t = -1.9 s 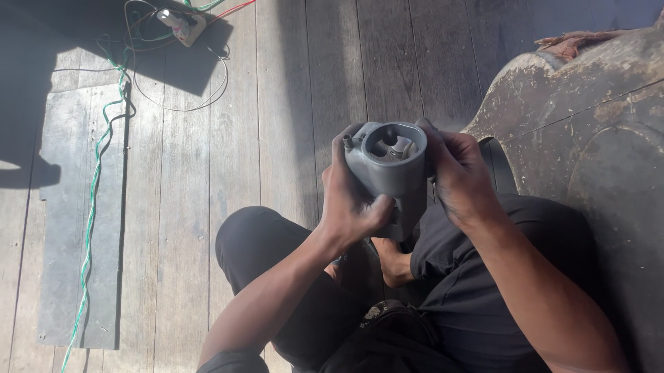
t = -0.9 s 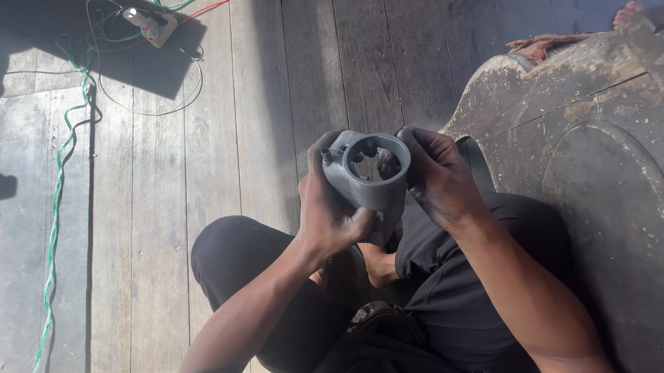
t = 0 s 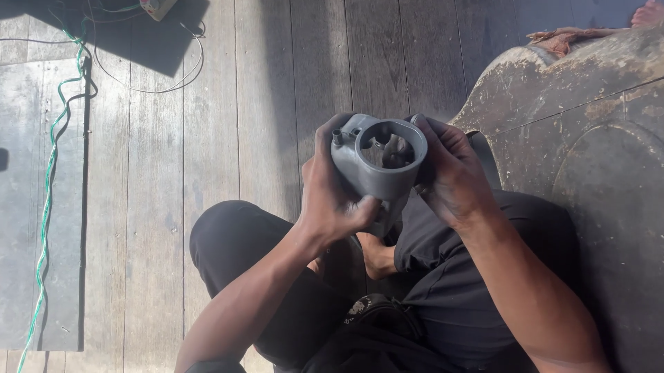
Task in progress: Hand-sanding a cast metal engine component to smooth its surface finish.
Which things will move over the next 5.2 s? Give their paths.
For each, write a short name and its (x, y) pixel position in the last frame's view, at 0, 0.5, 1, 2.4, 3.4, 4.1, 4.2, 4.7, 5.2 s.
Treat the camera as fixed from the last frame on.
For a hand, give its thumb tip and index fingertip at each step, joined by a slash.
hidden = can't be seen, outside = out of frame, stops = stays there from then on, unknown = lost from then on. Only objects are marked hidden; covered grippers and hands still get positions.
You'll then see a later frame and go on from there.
gray cast metal engine component: (379, 173) (370, 176) (356, 181) (362, 183) (357, 166) (362, 157) (363, 163) (371, 208) (389, 243)
small dark piece of sandpaper: (425, 166) (404, 158) hidden hidden (407, 150) (389, 140) (396, 145) (430, 163) (449, 188)
left hand: (384, 188)/(350, 116) (379, 185)/(354, 126) (349, 178)/(347, 142) (359, 180)/(355, 149) (361, 189)/(333, 121) (359, 182)/(327, 121) (364, 189)/(336, 131) (371, 211)/(370, 165) (378, 234)/(390, 184)
right hand: (420, 125)/(405, 142) (408, 145)/(397, 169) (357, 199)/(354, 196) (369, 179)/(384, 201) (394, 167)/(390, 146) (374, 146)/(394, 162) (385, 151)/(394, 168) (421, 186)/(409, 173) (448, 212)/(428, 185)

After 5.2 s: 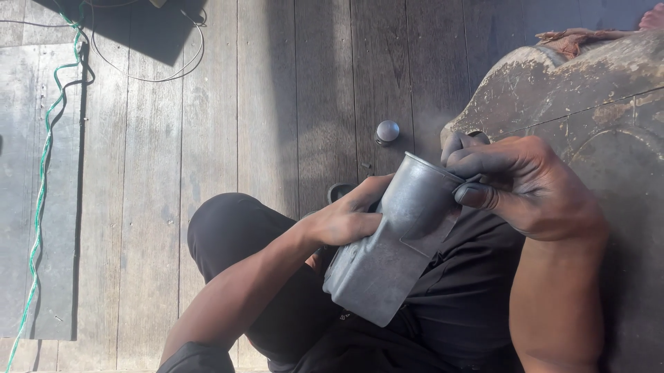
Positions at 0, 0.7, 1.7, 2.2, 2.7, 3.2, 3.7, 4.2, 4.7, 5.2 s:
gray cast metal engine component: (396, 236) (386, 203) (376, 161) (378, 186) (390, 240) (378, 165) (380, 245) (389, 211) (377, 166) (371, 180)
small dark piece of sandpaper: (467, 183) (439, 165) (401, 141) (424, 148) (466, 190) (404, 149) (455, 207) (445, 176) (419, 157) (417, 158)
left hand: (388, 226)/(399, 178) (376, 208)/(377, 150) (372, 191)/(344, 131) (386, 197)/(367, 144) (381, 230)/(396, 179) (376, 192)/(347, 128) (363, 239)/(401, 176) (377, 216)/(385, 157) (378, 189)/(335, 131) (374, 204)/(356, 140)
right hand: (463, 207)/(446, 179) (418, 185)/(429, 184) (391, 145)/(410, 167) (406, 153)/(412, 177) (444, 213)/(449, 211) (393, 160)/(403, 160) (452, 227)/(438, 220) (426, 200)/(433, 186) (404, 169)/(408, 161) (401, 171)/(398, 166)

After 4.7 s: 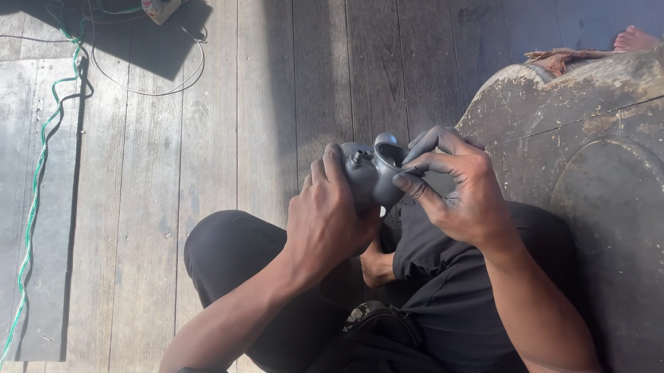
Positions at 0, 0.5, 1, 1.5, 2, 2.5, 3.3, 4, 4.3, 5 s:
gray cast metal engine component: (368, 181) (363, 195) (374, 277) (370, 272) (391, 244) (378, 178) (376, 271) (359, 290) (374, 288) (375, 208)
small dark piece of sandpaper: (409, 172) (407, 174) (470, 237) (460, 224) (448, 209) (417, 173) (455, 192) (460, 244) (466, 252) (434, 220)
left hand: (370, 203)/(327, 148) (366, 219)/(347, 156) (364, 267)/(396, 224) (362, 261)/(388, 210) (373, 247)/(378, 173) (378, 212)/(354, 129) (369, 260)/(394, 215) (356, 273)/(381, 235) (370, 279)/(399, 232) (358, 238)/(376, 150)
right hand: (394, 184)/(398, 177) (391, 187)/(389, 182) (459, 259)/(450, 250) (444, 249)/(441, 236) (431, 232)/(442, 225) (401, 188)/(416, 178) (440, 213)/(440, 189) (502, 270)/(447, 242) (469, 259)/(457, 254) (432, 241)/(432, 225)

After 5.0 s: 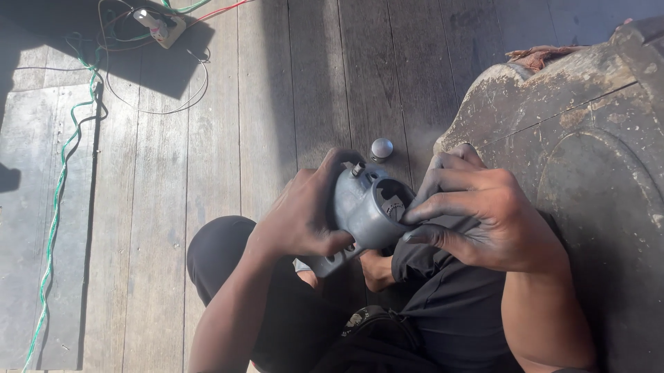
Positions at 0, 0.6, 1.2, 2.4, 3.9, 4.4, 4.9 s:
gray cast metal engine component: (359, 216) (359, 180) (348, 176) (351, 173) (358, 175) stops
small dark piece of sandpaper: (413, 225) (402, 183) (395, 189) (443, 160) (429, 174) (406, 186) (396, 185)
left hand: (343, 245)/(358, 160) (354, 203)/(324, 147) (343, 201)/(321, 141) (348, 202)/(321, 133) (354, 206)/(331, 138) (353, 204)/(336, 136) (353, 208)/(340, 138)
right hand: (412, 245)/(411, 229) (395, 199)/(397, 178) (376, 201)/(376, 201) (453, 148)/(424, 149) (439, 182)/(431, 172) (407, 208)/(402, 184) (402, 207)/(390, 179)

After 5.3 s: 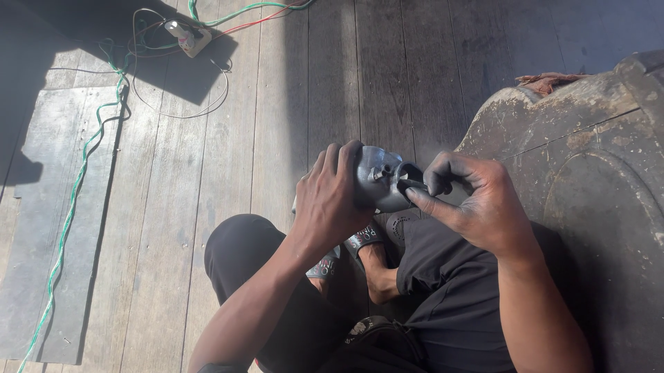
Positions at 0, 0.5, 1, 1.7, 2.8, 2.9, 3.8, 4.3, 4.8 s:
gray cast metal engine component: (373, 180) (371, 178) (366, 174) (364, 173) (363, 169) (362, 171) (379, 194) (396, 286) (373, 296)
small dark piece of sandpaper: (411, 186) (416, 181) (415, 182) (407, 186) (404, 182) (407, 181) (419, 189) (459, 237) (458, 243)
left hand: (367, 206)/(356, 143) (366, 202)/(353, 142) (361, 198)/(346, 140) (363, 193)/(339, 139) (365, 183)/(337, 137) (355, 191)/(339, 136) (390, 220)/(370, 160) (390, 276)/(401, 228) (379, 273)/(411, 239)
right hand: (414, 202)/(432, 200) (409, 198)/(406, 177) (413, 193)/(408, 178) (403, 201)/(403, 180) (402, 197)/(404, 179) (397, 186)/(401, 182) (403, 195)/(415, 195) (454, 262)/(459, 248) (459, 259)/(450, 246)

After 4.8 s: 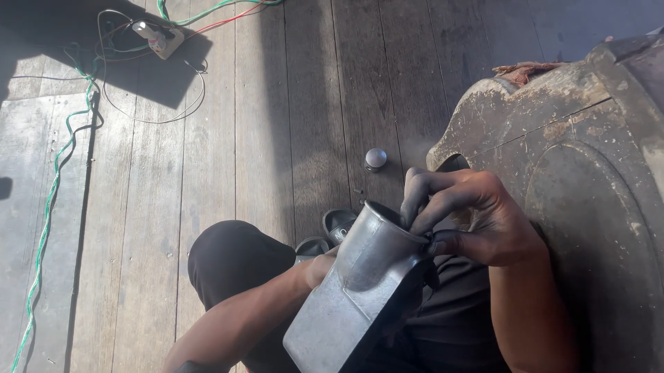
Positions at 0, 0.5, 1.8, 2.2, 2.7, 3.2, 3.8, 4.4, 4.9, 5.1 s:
gray cast metal engine component: (358, 292) (382, 263) (360, 248) (361, 212) (357, 185) (364, 211) (352, 182) (366, 183) (359, 228) (367, 260)
small dark piece of sandpaper: (430, 238) (429, 209) (411, 217) (396, 194) (376, 172) (405, 194) (407, 175) (388, 167) (407, 199) (427, 224)
left hand: (363, 269)/(395, 233) (369, 255)/(385, 208) (352, 255)/(377, 205) (366, 232)/(346, 179) (361, 212)/(327, 158) (370, 234)/(349, 173) (374, 214)/(336, 152) (372, 206)/(344, 159) (367, 241)/(353, 183) (357, 266)/(382, 212)
right hand: (430, 254)/(422, 242) (429, 229)/(423, 219) (409, 239)/(408, 225) (389, 208)/(395, 203) (367, 178)/(377, 180) (401, 209)/(404, 199) (401, 190)/(406, 181) (387, 178)/(390, 170) (407, 218)/(398, 206) (437, 241)/(419, 233)

